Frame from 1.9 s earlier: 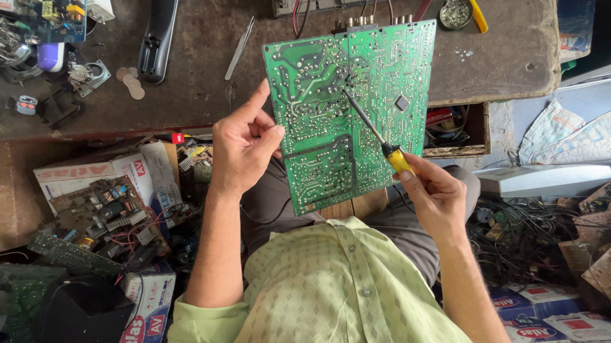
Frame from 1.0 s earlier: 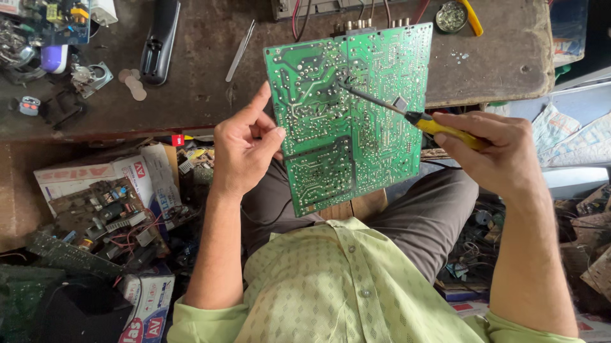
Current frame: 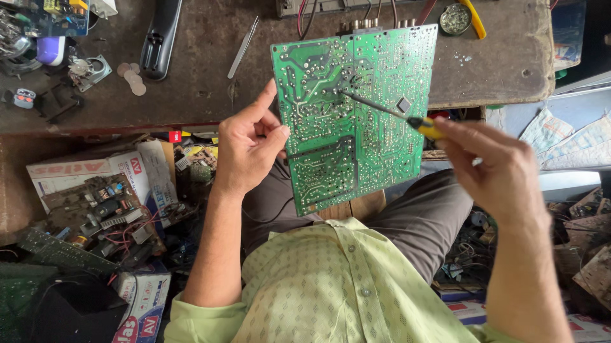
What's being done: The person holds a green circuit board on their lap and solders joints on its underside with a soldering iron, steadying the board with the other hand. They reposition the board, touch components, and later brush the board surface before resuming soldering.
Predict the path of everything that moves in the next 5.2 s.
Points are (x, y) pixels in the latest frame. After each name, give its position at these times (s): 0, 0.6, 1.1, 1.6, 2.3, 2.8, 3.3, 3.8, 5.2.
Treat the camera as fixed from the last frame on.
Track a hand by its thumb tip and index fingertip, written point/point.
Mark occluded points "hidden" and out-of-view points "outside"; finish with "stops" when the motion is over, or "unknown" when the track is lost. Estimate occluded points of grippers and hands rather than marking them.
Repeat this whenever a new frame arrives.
yellow-handled soldering iron: (423, 126) (444, 91) (439, 94) (436, 98) (432, 96) (434, 97) (423, 106) (448, 94) (398, 150)
right hand: (443, 139)/(436, 125) (486, 116)/(463, 98) (476, 111)/(455, 100) (469, 114)/(454, 104) (466, 109)/(451, 101) (465, 112)/(452, 102) (441, 116)/(440, 103) (468, 107)/(470, 95) (407, 171)/(414, 153)

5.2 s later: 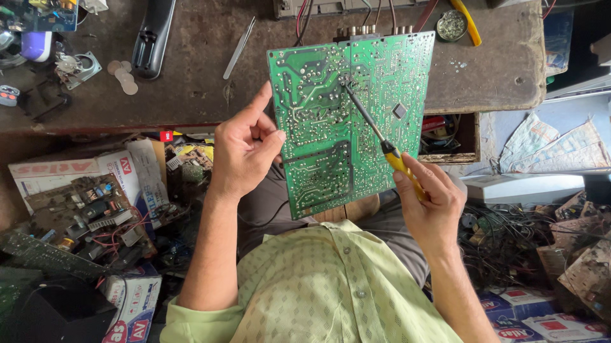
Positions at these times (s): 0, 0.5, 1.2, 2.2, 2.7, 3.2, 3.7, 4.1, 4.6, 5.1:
yellow-handled soldering iron: (391, 152) (382, 159) (381, 158) (381, 159) (431, 141) (428, 138) (428, 134) (432, 125) (432, 125) (554, 87)
left hand: (280, 135)/(271, 84) (281, 134)/(272, 84) (277, 131)/(268, 83) (276, 132)/(267, 84) (276, 135)/(267, 87) (285, 136)/(276, 88) (286, 129)/(276, 86) (287, 129)/(281, 86) (285, 123)/(277, 82) (279, 123)/(270, 83)
right hand: (399, 174)/(407, 156) (390, 181)/(394, 163) (389, 179)/(393, 161) (390, 180)/(396, 160) (445, 164)/(451, 146) (443, 160)/(446, 145) (444, 154)/(442, 134) (452, 151)/(445, 127) (454, 146)/(444, 127) (556, 120)/(560, 99)

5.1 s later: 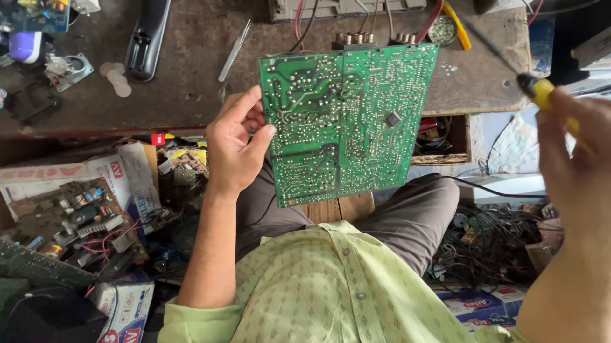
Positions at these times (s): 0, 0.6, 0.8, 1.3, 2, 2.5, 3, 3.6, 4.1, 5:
green circuit board: (345, 125) (336, 127) (335, 127) (336, 127) (339, 127) (345, 127) (350, 127) (348, 126) (359, 118) (368, 119)
yellow-handled soldering iron: (536, 89) (484, 63) (480, 81) (475, 88) (436, 121) (426, 123) (431, 123) (431, 115) (433, 100) (443, 109)
left hand: (271, 126)/(263, 86) (266, 138)/(253, 97) (265, 138)/(253, 97) (265, 137)/(253, 96) (268, 134)/(258, 92) (274, 134)/(263, 91) (277, 132)/(269, 89) (277, 131)/(268, 87) (287, 103)/(282, 68) (353, 84)/(342, 31)
right hand: (539, 120)/(542, 100) (499, 74)/(500, 64) (499, 91)/(502, 79) (492, 93)/(495, 88) (462, 137)/(464, 118) (447, 138)/(446, 120) (451, 137)/(449, 119) (455, 128)/(453, 110) (458, 114)/(455, 97) (465, 121)/(465, 109)

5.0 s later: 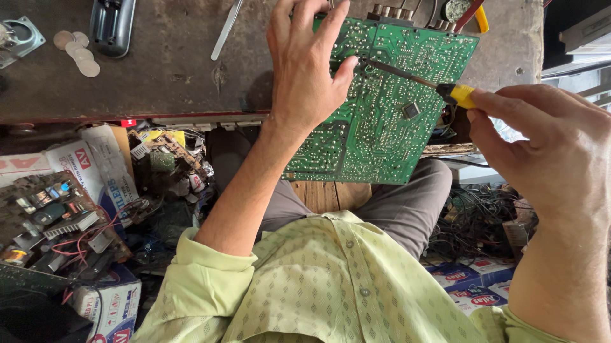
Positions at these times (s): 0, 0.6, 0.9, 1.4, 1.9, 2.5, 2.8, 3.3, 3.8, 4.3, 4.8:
yellow-handled soldering iron: (454, 93) (452, 98) (449, 103) (444, 109) (444, 112) (456, 108) (445, 112) (446, 111) (445, 111) (446, 110) (461, 105)
right hand: (477, 107)/(480, 94) (474, 112)/(477, 98) (468, 117)/(473, 103) (461, 126)/(464, 115) (461, 129)/(464, 113) (474, 130)/(477, 115) (463, 130)/(466, 116) (461, 129)/(465, 117) (464, 128)/(468, 114) (465, 126)/(467, 112) (481, 128)/(486, 113)

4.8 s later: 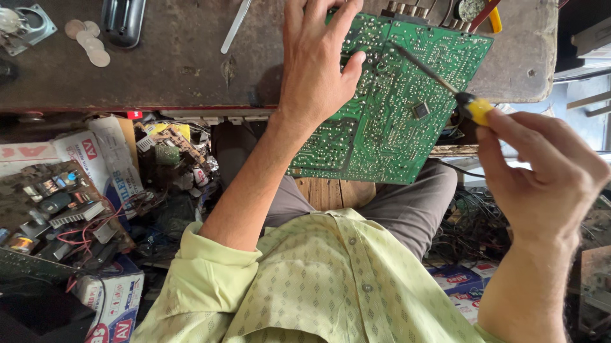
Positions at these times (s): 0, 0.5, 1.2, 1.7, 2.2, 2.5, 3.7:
yellow-handled soldering iron: (472, 106) (556, 103) (535, 65) (481, 119) (481, 112) (471, 114) (477, 112)
metal tweezers: (237, 22) (236, 12) (175, 5) (322, 88) (322, 95) (326, 89) (348, 58)
left hand: (360, 53)/outside (244, 25)/(214, 2) (204, 25)/(192, 8) (348, 79)/(337, 75) (350, 89)/(345, 84) (348, 81)/(343, 72) (341, 60)/(332, 56)
right hand: (491, 130)/(497, 115) (564, 126)/(577, 118) (543, 89)/(552, 79) (505, 139)/(514, 124) (502, 129)/(510, 111) (495, 131)/(502, 114) (496, 130)/(507, 112)

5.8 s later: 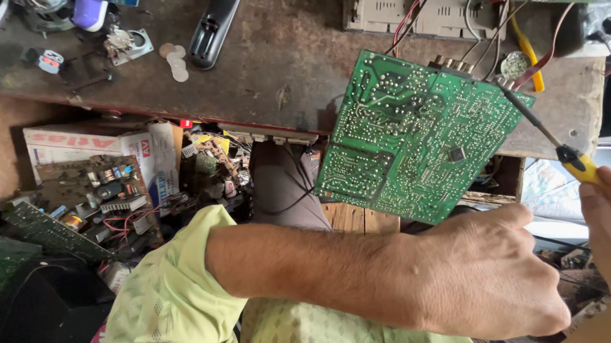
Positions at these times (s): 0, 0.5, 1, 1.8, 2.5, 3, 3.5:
yellow-handled soldering iron: hidden (555, 161) (563, 165) (503, 162) (493, 158) stops
left hand: (518, 322)/(508, 315) outside unknown

